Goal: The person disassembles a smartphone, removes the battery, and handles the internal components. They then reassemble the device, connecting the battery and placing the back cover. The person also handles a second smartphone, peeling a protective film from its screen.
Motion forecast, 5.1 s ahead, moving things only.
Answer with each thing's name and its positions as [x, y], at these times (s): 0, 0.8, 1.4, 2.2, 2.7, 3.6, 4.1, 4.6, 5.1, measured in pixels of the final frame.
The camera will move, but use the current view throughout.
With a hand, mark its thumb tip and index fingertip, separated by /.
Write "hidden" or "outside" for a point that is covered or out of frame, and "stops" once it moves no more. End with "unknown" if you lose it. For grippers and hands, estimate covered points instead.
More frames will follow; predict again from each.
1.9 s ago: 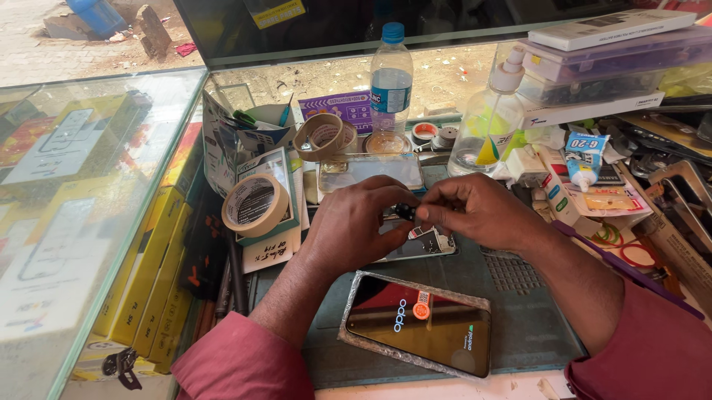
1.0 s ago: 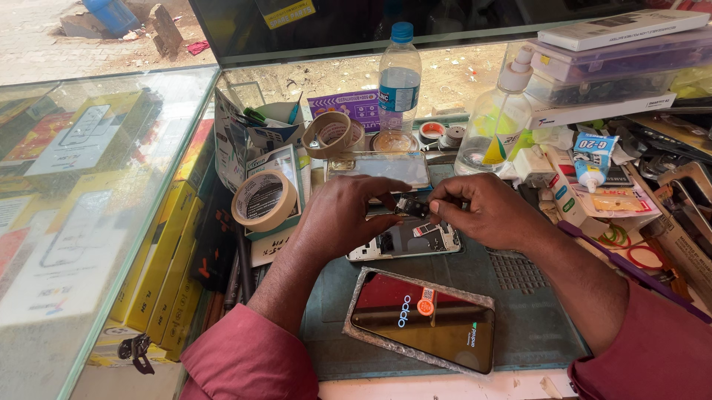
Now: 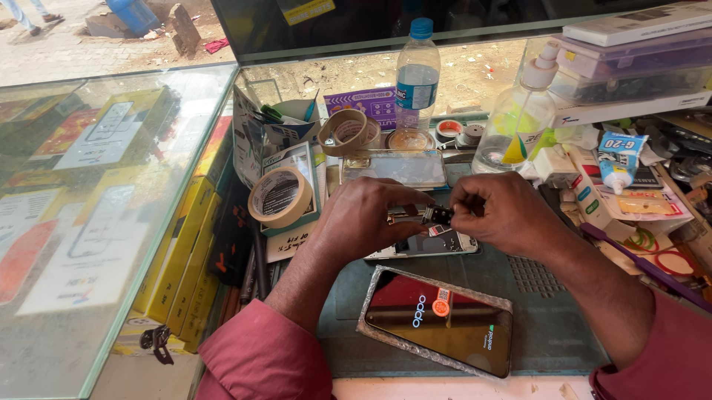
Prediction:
small black phone circuit board: [434, 214] [425, 206] [431, 211] [427, 200] [425, 203] [421, 200] [423, 200] [429, 187] [423, 196]
left hand: [426, 233]/[429, 202] [418, 217]/[422, 193] [424, 225]/[431, 203] [419, 210]/[411, 215] [415, 210]/[408, 216] [408, 196]/[405, 211] [408, 196]/[404, 210] [403, 203]/[410, 181] [417, 220]/[417, 179]
right hand: [456, 219]/[460, 213] [448, 205]/[443, 210] [450, 214]/[455, 207] [452, 193]/[446, 200] [455, 191]/[443, 196] [440, 217]/[441, 209] [444, 211]/[445, 205] [448, 199]/[452, 195] [444, 207]/[445, 200]

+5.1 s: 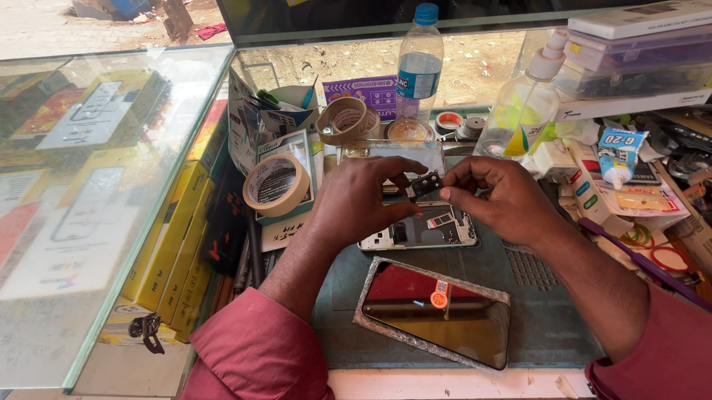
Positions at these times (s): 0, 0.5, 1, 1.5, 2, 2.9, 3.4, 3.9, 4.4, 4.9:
small black phone circuit board: [424, 186] [424, 189] [427, 196] [429, 198] [422, 189] [409, 216] stops
left hand: [418, 210]/[419, 169] [416, 209]/[423, 175] [425, 209]/[437, 183] [429, 212]/[435, 186] [416, 205]/[421, 178] [404, 228]/[407, 208] [406, 221]/[411, 197] [408, 223]/[417, 199] [407, 222]/[414, 207] [402, 213]/[396, 206]
right hand: [444, 198]/[446, 191] [451, 191]/[447, 192] [449, 203]/[448, 201] [450, 206]/[455, 203] [468, 188]/[467, 198] [452, 191]/[458, 188] [453, 192]/[451, 185] [455, 198]/[451, 189] [463, 198]/[448, 196] [460, 192]/[458, 182]

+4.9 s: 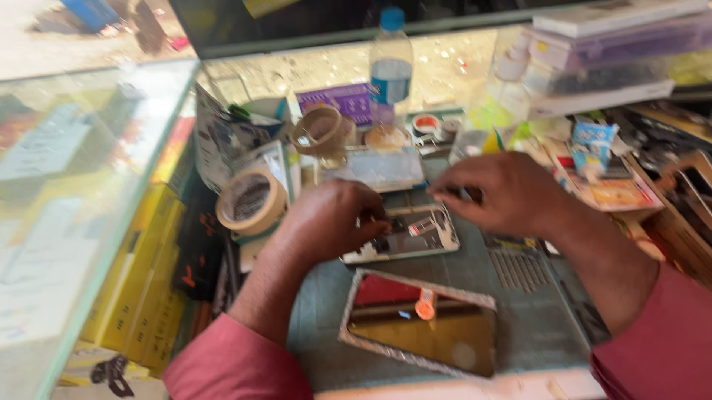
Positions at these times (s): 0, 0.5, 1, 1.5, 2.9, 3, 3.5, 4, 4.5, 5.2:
left hand: [380, 227]/[374, 221] [372, 216]/[374, 211] [366, 211]/[365, 203] [365, 192]/[366, 188] [379, 216]/[379, 208] [380, 217]/[380, 209] [385, 217]/[382, 210] [404, 234]/[405, 214] [404, 229]/[405, 222] [397, 222]/[399, 217]
right hand: [438, 203]/[436, 192] [440, 210]/[439, 203] [446, 204]/[441, 197] [461, 195]/[446, 189] [478, 205]/[473, 202] [478, 206]/[476, 202] [454, 206]/[451, 196] [428, 220]/[429, 205] [424, 223]/[425, 214] [430, 227]/[421, 211]

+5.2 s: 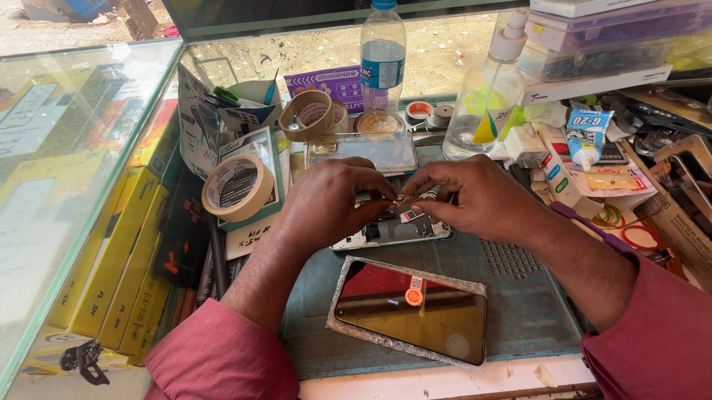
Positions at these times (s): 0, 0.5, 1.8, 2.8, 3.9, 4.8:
left hand: [386, 204]/[388, 199] [390, 206]/[389, 202] [402, 213]/[396, 203] [395, 217]/[390, 207] [397, 222]/[392, 212] [399, 225]/[395, 213]
right hand: [418, 210]/[410, 194] [417, 206]/[414, 203] [419, 208]/[416, 205] [413, 216]/[411, 212] [414, 221]/[415, 217] [420, 224]/[418, 220]

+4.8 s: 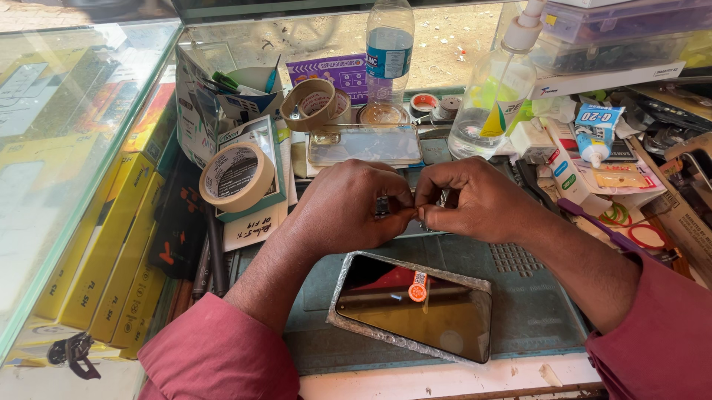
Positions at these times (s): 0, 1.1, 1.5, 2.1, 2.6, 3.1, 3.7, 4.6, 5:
left hand: [406, 219]/[401, 207] [407, 220]/[402, 207] [408, 218]/[401, 207] [404, 215]/[401, 204] [406, 207]/[400, 198] [402, 209]/[398, 199] [399, 202]/[400, 189] [397, 207]/[399, 196] [395, 207]/[398, 198]
right hand: [426, 220]/[424, 215] [426, 221]/[425, 216] [425, 218]/[423, 212] [423, 212]/[421, 208] [420, 203]/[420, 199] [417, 203]/[416, 198] [458, 171]/[463, 163] [441, 178]/[442, 171] [427, 191]/[429, 183]

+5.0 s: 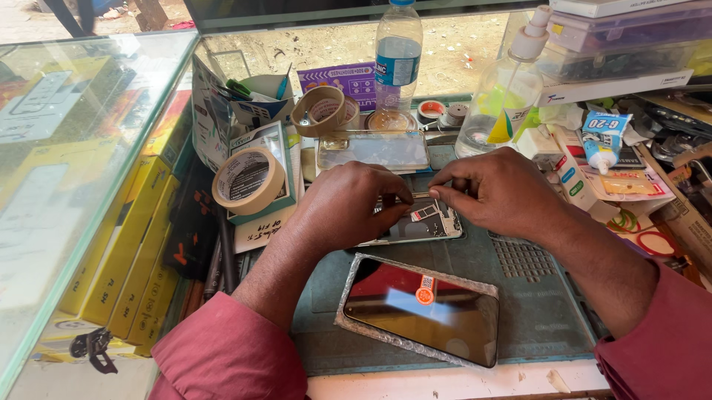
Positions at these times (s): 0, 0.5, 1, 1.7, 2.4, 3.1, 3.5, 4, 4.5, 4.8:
left hand: [403, 212]/[406, 203] [401, 214]/[399, 206] [395, 219]/[391, 210] [388, 214]/[389, 207] [387, 217]/[386, 210] [387, 217]/[384, 211] [386, 217]/[385, 210] [386, 214]/[384, 206] [377, 196]/[374, 189] [374, 194]/[370, 190]
right hand: [434, 196]/[436, 189] [433, 203]/[435, 198] [424, 220]/[429, 214] [437, 211]/[415, 210] [465, 331]/[461, 280] [412, 288]/[442, 261] [437, 290]/[445, 285] [438, 248]/[435, 246] [436, 248]/[431, 246] [444, 290]/[429, 293]

